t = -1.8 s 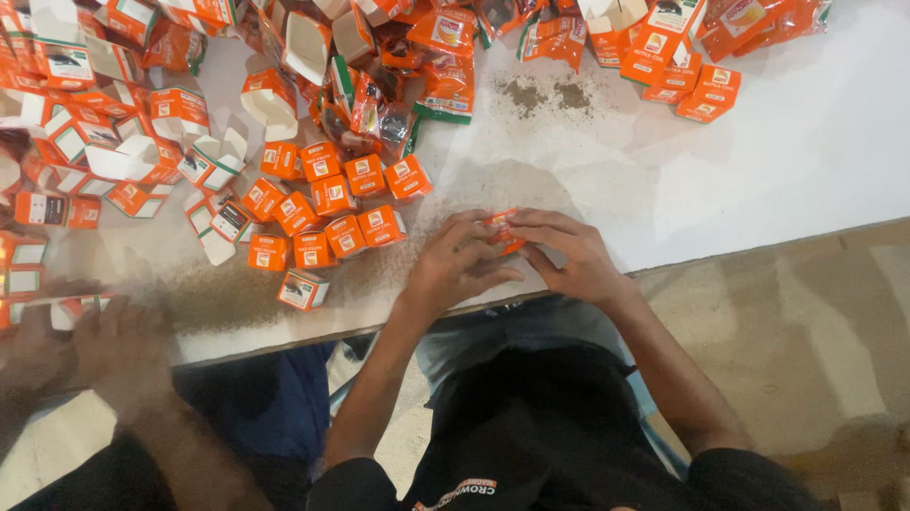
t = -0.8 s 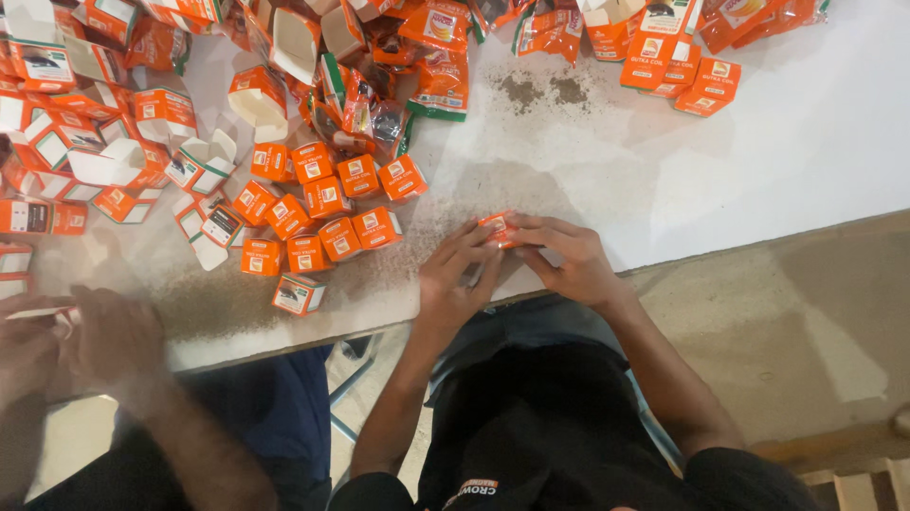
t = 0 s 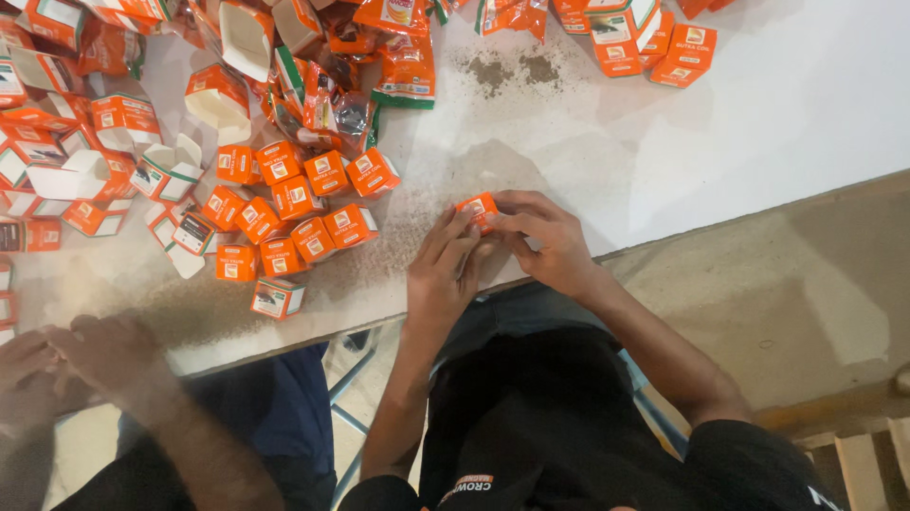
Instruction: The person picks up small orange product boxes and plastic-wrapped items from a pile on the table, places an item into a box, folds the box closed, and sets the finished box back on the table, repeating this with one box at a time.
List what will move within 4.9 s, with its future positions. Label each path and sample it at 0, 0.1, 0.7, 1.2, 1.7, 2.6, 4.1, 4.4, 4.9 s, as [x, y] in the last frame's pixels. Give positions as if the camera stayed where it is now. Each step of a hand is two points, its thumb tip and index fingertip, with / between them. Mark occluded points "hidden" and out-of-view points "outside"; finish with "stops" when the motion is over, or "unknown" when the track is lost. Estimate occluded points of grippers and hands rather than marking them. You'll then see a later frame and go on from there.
small orange box: [478, 213] [474, 214] [392, 188] stops
small orange box: [620, 34] [620, 34] [539, 72] [459, 228] [437, 222] [467, 224] [484, 214] stops
orange plastic-wrapped item: [512, 16] [512, 16] [512, 16] [512, 16] [498, 151] [496, 226] [497, 205] stops
left hand: [483, 246]/[475, 238] [472, 240]/[470, 233] [454, 216]/[465, 183] [490, 219]/[462, 181] [485, 216]/[437, 173] [504, 242]/[480, 173] [495, 235]/[485, 196] [499, 234]/[491, 193] [493, 228]/[484, 190]
right hand: [501, 231]/[490, 219] [500, 235]/[489, 223] [539, 110]/[521, 64] [499, 122]/[510, 86] [525, 162]/[507, 117] [520, 264]/[503, 201] [497, 261]/[496, 201] [511, 233]/[525, 180] [513, 233]/[501, 205]

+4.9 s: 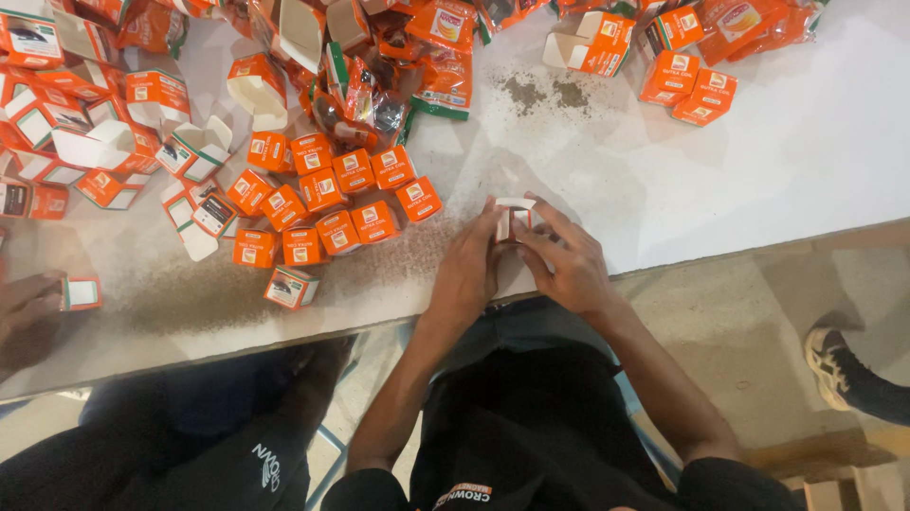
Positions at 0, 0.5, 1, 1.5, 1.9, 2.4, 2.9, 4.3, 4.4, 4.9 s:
small orange box: [513, 221] [518, 237] [513, 232] [511, 232] [383, 215] [246, 183] stops
small orange box: [300, 33] [300, 33] [300, 33] [300, 33] [300, 33] [300, 33] [300, 33] [493, 176] [501, 186] [507, 187]
orange plastic-wrapped item: [444, 85] [444, 85] [444, 85] [444, 85] [444, 85] [445, 136] [537, 186] [537, 181] [514, 179] [512, 190]
left hand: [502, 245]/[499, 207] [506, 255]/[508, 249] [508, 264]/[508, 253] [512, 269]/[498, 257] [406, 220]/[396, 213] [415, 58]/outside [363, 201]/[372, 167] [511, 204]/[491, 148] [512, 204]/[510, 158] [532, 211]/[508, 155]
right hand: [523, 252]/[515, 223] [529, 252]/[533, 252] [532, 253]/[524, 236] [531, 262]/[521, 249] [535, 203]/[537, 159] [439, 158]/[429, 114] [526, 223]/[524, 193] [542, 192]/[539, 171] [512, 192]/[522, 175] [512, 226]/[526, 175]

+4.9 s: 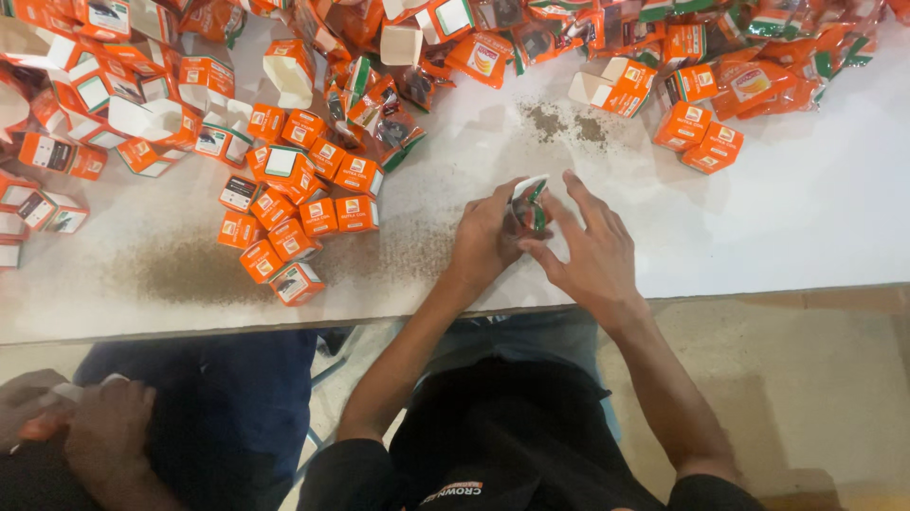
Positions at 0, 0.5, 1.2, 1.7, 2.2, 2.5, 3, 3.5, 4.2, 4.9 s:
small orange box: [526, 207] [530, 211] [524, 207] [525, 225] [530, 226] [528, 229] [656, 140] stops
small orange box: [401, 45] [401, 45] [401, 45] [401, 45] [401, 45] [401, 45] [408, 43] [453, 211] [478, 246] [491, 233]
orange plastic-wrapped item: [481, 57] [481, 57] [481, 57] [481, 57] [481, 57] [481, 57] [481, 57] [542, 190] [510, 241] [496, 244]
left hand: [544, 234]/[529, 178] [532, 226]/[507, 181] [516, 237]/[516, 212] [509, 246]/[514, 235] [521, 252]/[517, 238] [518, 263]/[521, 245] [429, 63]/[412, 40] [462, 241]/[471, 213] [503, 275]/[477, 219] [511, 280]/[501, 220]
right hand: [524, 245]/[544, 199] [528, 255]/[546, 200] [525, 242]/[525, 210] [532, 250]/[539, 231] [539, 246]/[536, 231] [537, 263]/[532, 249] [485, 139]/[477, 74] [536, 209]/[532, 160] [522, 254]/[541, 232] [509, 260]/[512, 248]

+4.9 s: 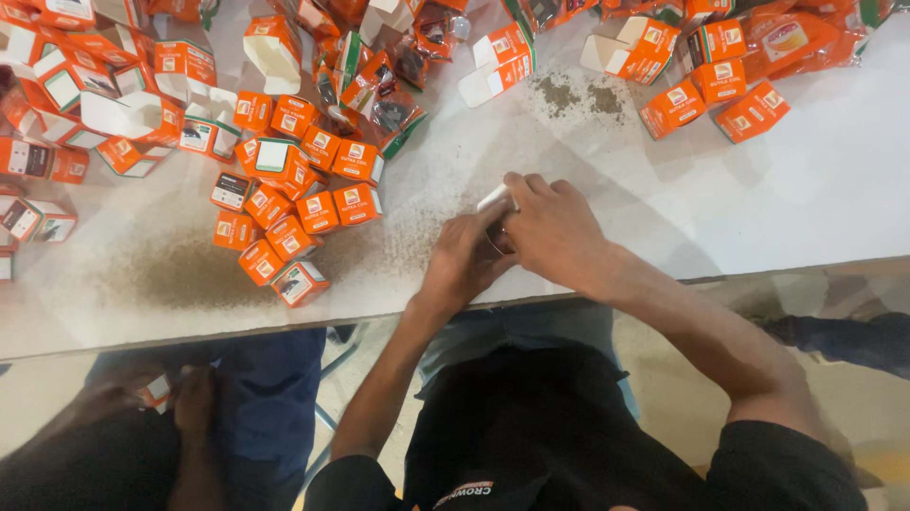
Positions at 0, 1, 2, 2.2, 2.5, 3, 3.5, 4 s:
small orange box: [496, 216] [502, 222] [508, 236] [517, 236] [510, 233] [582, 184] [649, 140] [649, 140]
small orange box: [499, 61] [499, 61] [499, 61] [499, 61] [499, 61] [499, 61] [501, 52] [486, 118]
left hand: [518, 262]/[505, 201] [492, 250]/[488, 217] [505, 252]/[505, 238] [502, 257]/[508, 240] [497, 266]/[500, 255] [460, 220]/[466, 180] [480, 175]/[424, 98] [479, 167]/[460, 129]
right hand: [515, 241]/[518, 229] [512, 250]/[515, 215] [520, 261]/[523, 234] [514, 251]/[515, 232] [515, 257]/[513, 240] [561, 213]/[564, 184] [484, 65]/[478, 30] [498, 160]/[507, 162]

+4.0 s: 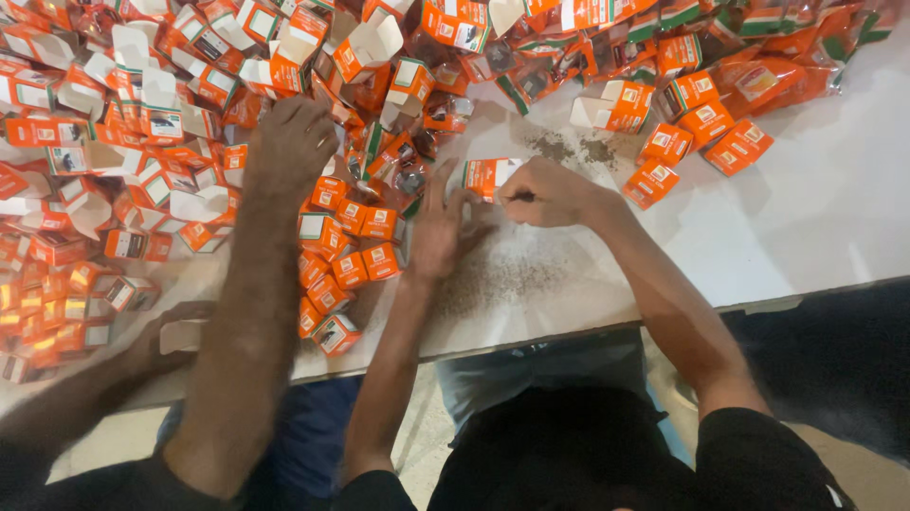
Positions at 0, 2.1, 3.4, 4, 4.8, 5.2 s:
small orange box: [491, 179] [520, 261] [545, 267] [504, 285] [534, 270] [538, 264]
orange plastic-wrapped item: hidden hidden hidden hidden [565, 272] [547, 269]
left hand: [495, 221]/[474, 189] [512, 272]/[508, 242] [556, 295]/[540, 238] [527, 307]/[482, 269] [549, 297]/[521, 252] [553, 301]/[528, 254]

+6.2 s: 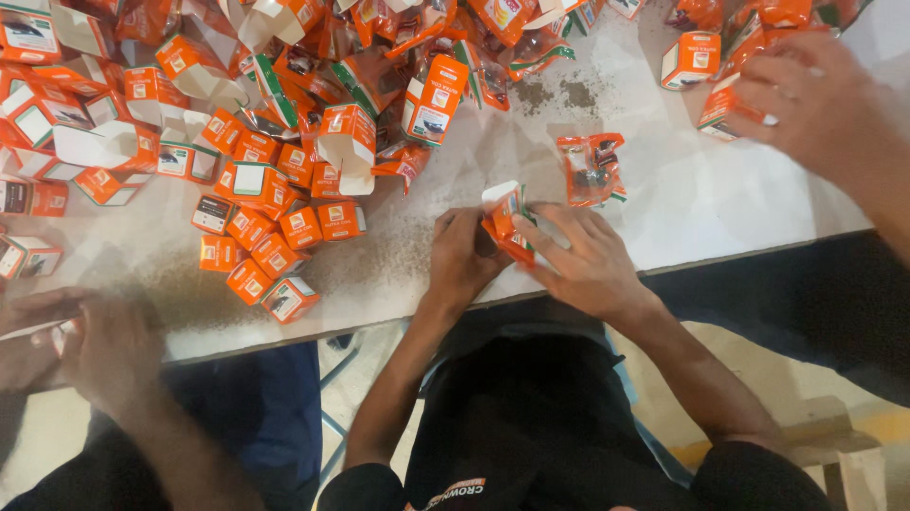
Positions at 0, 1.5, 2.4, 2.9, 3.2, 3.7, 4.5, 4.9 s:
small orange box: [500, 217] [489, 221] [498, 229] [497, 228] [500, 229] [595, 202] [656, 147] [656, 147]
small orange box: [435, 98] [435, 98] [435, 98] [435, 98] [435, 98] [436, 92] [502, 219] [500, 225]
orange plastic-wrapped item: [591, 168] [591, 168] [591, 168] [591, 168] [591, 168] [591, 168] [558, 206] [502, 229]
left hand: [522, 252]/[495, 209] [489, 250]/[485, 218] [474, 253]/[492, 226] [485, 249]/[487, 231] [498, 263]/[490, 248] [459, 152]/[415, 95] [510, 246]/[485, 194] [512, 263]/[503, 209]
right hand: [532, 263]/[520, 220] [505, 255]/[496, 222] [507, 245]/[512, 240] [506, 246]/[500, 233] [515, 252]/[505, 243] [584, 228]/[590, 218] [555, 218]/[562, 182] [513, 247]/[515, 229]

